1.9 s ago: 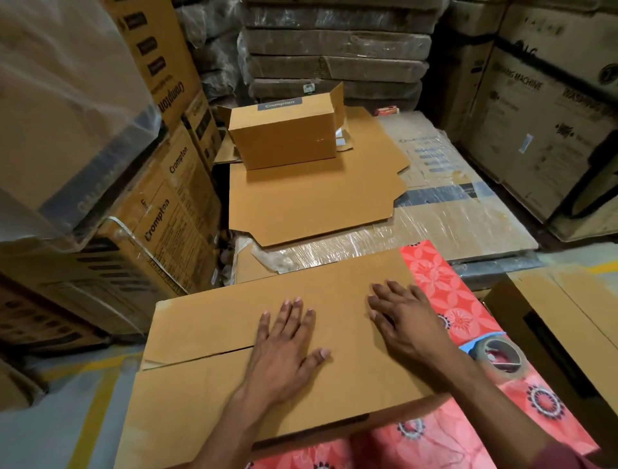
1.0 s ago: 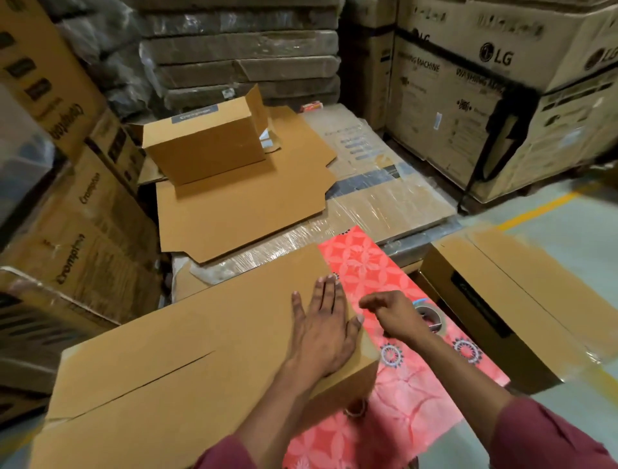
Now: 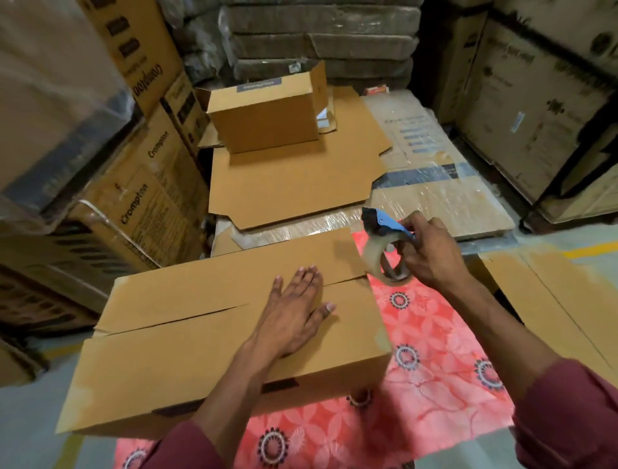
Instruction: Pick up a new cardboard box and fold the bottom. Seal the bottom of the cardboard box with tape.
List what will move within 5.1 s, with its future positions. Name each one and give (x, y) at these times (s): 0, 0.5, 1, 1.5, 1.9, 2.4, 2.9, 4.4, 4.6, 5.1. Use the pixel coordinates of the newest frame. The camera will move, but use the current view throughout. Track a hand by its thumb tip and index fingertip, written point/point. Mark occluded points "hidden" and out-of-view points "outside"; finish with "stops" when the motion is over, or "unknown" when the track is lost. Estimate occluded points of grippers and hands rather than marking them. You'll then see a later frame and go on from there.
long brown cardboard box: (232, 324) (200, 332) (175, 340) (139, 347) (139, 347) (139, 347) (139, 347) (179, 341) (183, 340) (212, 332)
blue tape dispenser with tape roll: (387, 247) (174, 286) (122, 311) (108, 315) (105, 318) (123, 322) (136, 329) (161, 332) (191, 325) (200, 323)
left hand: (331, 303)/(318, 269) (116, 341)/(97, 309) (108, 348)/(104, 319) (63, 305)/(102, 322) (76, 324)/(84, 329) (72, 346)/(63, 362) (98, 360)/(90, 374) (139, 389)/(130, 323) (139, 389)/(130, 322) (212, 378)/(189, 316)
right hand: (400, 243)/(399, 228) (179, 280)/(164, 255) (132, 312)/(105, 282) (110, 316)/(97, 286) (103, 330)/(84, 288) (110, 338)/(99, 304) (109, 346)/(125, 316) (152, 340)/(160, 324) (179, 333)/(185, 319) (197, 341)/(194, 321)

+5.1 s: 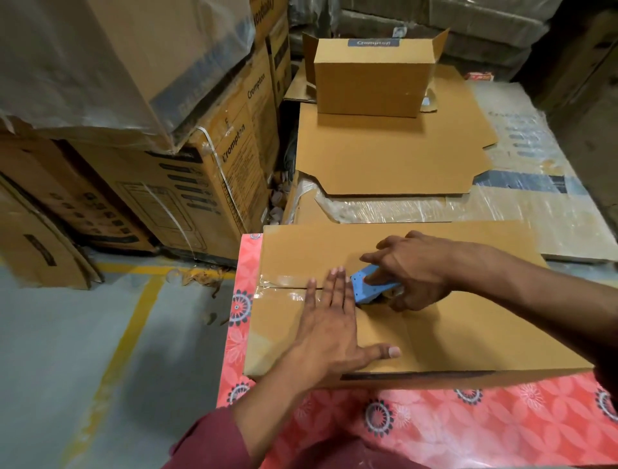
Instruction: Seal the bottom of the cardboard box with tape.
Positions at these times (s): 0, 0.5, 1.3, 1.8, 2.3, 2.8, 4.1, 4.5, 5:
long brown cardboard box: (406, 300) (425, 297) (441, 297) (441, 301) (451, 301) (439, 300) (401, 300) (439, 300) (473, 305)
blue tape dispenser with tape roll: (375, 286) (380, 285) (506, 281) (522, 281) (516, 284) (556, 287) (574, 289) outside (588, 307)
left hand: (394, 345)/(347, 274) (358, 331)/(317, 268) (364, 332)/(323, 268) (450, 338)/(412, 275) (475, 343)/(419, 272) (502, 359)/(451, 276) (497, 361)/(459, 281) (509, 357)/(464, 281) (553, 342)/(502, 278)
right hand: (388, 305)/(366, 282) (386, 291)/(372, 280) (518, 285)/(478, 273) (530, 299)/(487, 286) (516, 292)/(501, 286) (554, 292)/(532, 280) (559, 305)/(525, 292) (595, 315)/(554, 298) (575, 311)/(548, 297)

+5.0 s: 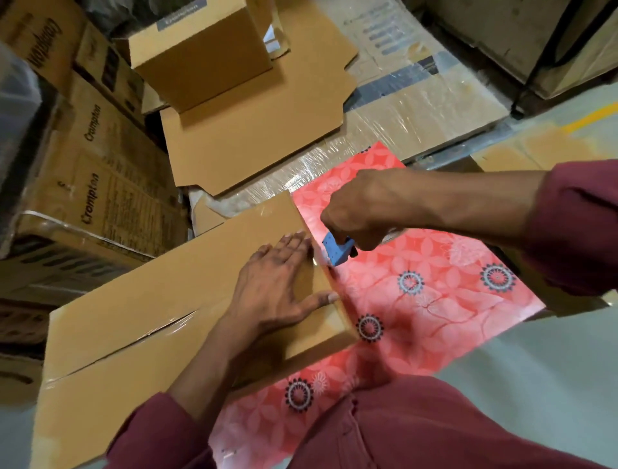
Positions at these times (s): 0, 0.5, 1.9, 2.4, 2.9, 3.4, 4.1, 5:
long brown cardboard box: (193, 324) (202, 317) (207, 313) (205, 311) (189, 323) (174, 331) (116, 360) (190, 324)
blue tape dispenser with tape roll: (346, 247) (386, 235) (412, 273) stops
left hand: (337, 292)/(308, 237) (338, 299)/(310, 236) (305, 252)/(306, 228) (303, 243)/(302, 223) (269, 308)/(236, 258) (29, 399)/(42, 358) outside/(34, 350) (255, 327)/(230, 311)
right hand: (361, 244)/(345, 238) (376, 246)/(369, 240) (408, 265)/(394, 265) (314, 267)/(306, 237) (279, 241)/(282, 219) (76, 387)/(84, 362) (78, 403)/(88, 380) (273, 214)/(281, 207)

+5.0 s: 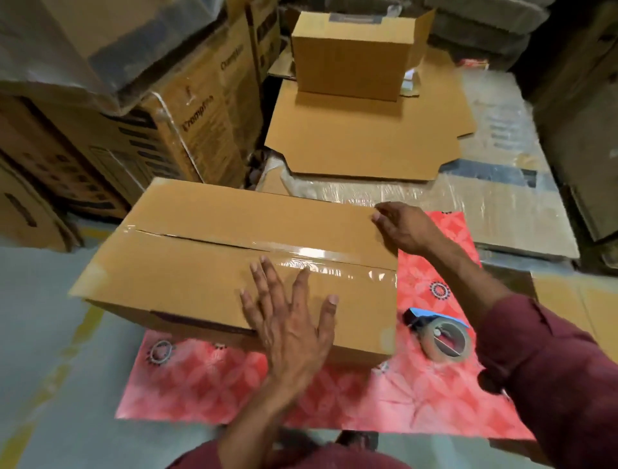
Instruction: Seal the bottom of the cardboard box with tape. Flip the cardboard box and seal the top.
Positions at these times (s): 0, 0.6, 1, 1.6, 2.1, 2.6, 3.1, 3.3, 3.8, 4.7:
long brown cardboard box: (251, 261) (325, 227) (326, 224) (332, 230) (326, 232) stops
blue tape dispenser with tape roll: (439, 335) (439, 335) (438, 332) (464, 301) (360, 263) (330, 315) (342, 325) (339, 323) (334, 327) (343, 332)
left hand: (327, 295)/(305, 270) (323, 239)/(310, 226) (374, 285)/(350, 248) (381, 272)/(363, 254) (302, 248)/(329, 270) (229, 322)/(230, 331) (225, 310)/(220, 332) (223, 307)/(221, 332) (238, 307)/(242, 328) (283, 354)/(288, 301)
right hand: (375, 216)/(379, 215) (380, 303)/(400, 318) (451, 330)/(443, 308) (475, 295)/(468, 282) (367, 273)/(355, 229) (343, 335)/(311, 277) (346, 343)/(318, 289) (344, 344)/(319, 286) (341, 353)/(312, 298) (355, 345)/(334, 333)

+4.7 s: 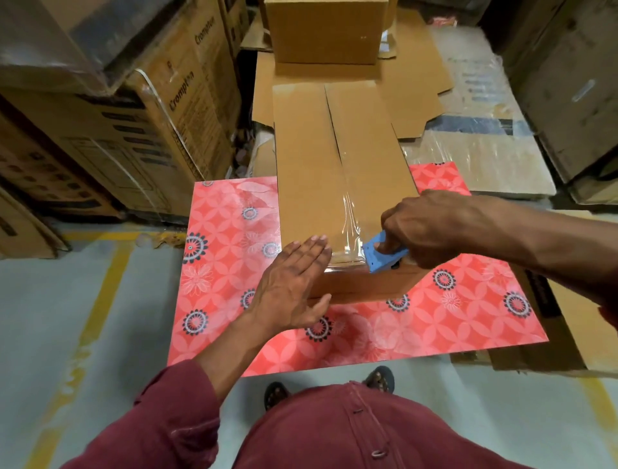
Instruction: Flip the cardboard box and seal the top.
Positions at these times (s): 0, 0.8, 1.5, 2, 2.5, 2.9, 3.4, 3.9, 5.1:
long brown cardboard box: (345, 184) (348, 181) (356, 182) (363, 179) (370, 177) (384, 175) (386, 172) (357, 184) (343, 183)
blue tape dispenser with tape roll: (388, 253) (440, 251) (454, 260) (456, 270) (458, 279) (461, 292) (452, 289) (437, 285) (464, 286)
left hand: (327, 291)/(325, 244) (407, 297)/(403, 245) (422, 286)/(407, 249) unknown
right hand: (404, 259)/(379, 257) (482, 252)/(437, 246) (498, 258)/(466, 251) unknown

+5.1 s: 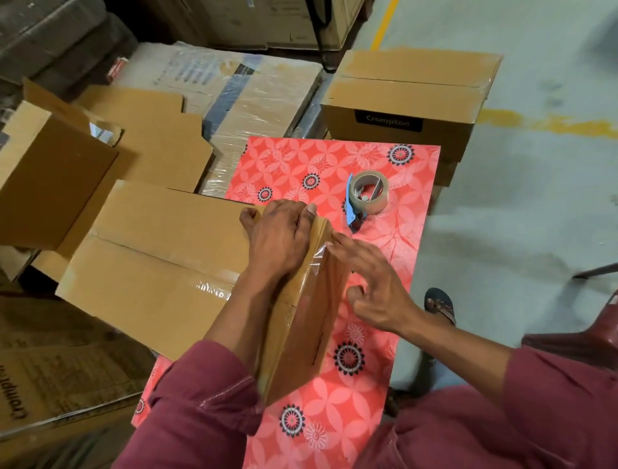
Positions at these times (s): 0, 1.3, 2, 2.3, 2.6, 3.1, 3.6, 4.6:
long brown cardboard box: (203, 276) (210, 275) (197, 283) (192, 294) (177, 307) (176, 309) (182, 308) (182, 309)
left hand: (307, 203)/(302, 226) (308, 203)/(306, 225) (246, 277)/(250, 271) (233, 381)/(233, 358) (230, 387)/(227, 353) (230, 391)/(227, 355) (239, 408)/(233, 362) (282, 402)/(244, 359)
right hand: (355, 287)/(331, 240) (321, 248)/(316, 201) (307, 281)/(322, 203) (316, 301)/(311, 220) (272, 350)/(263, 271) (264, 386)/(244, 322) (289, 367)/(255, 337) (277, 398)/(255, 334)

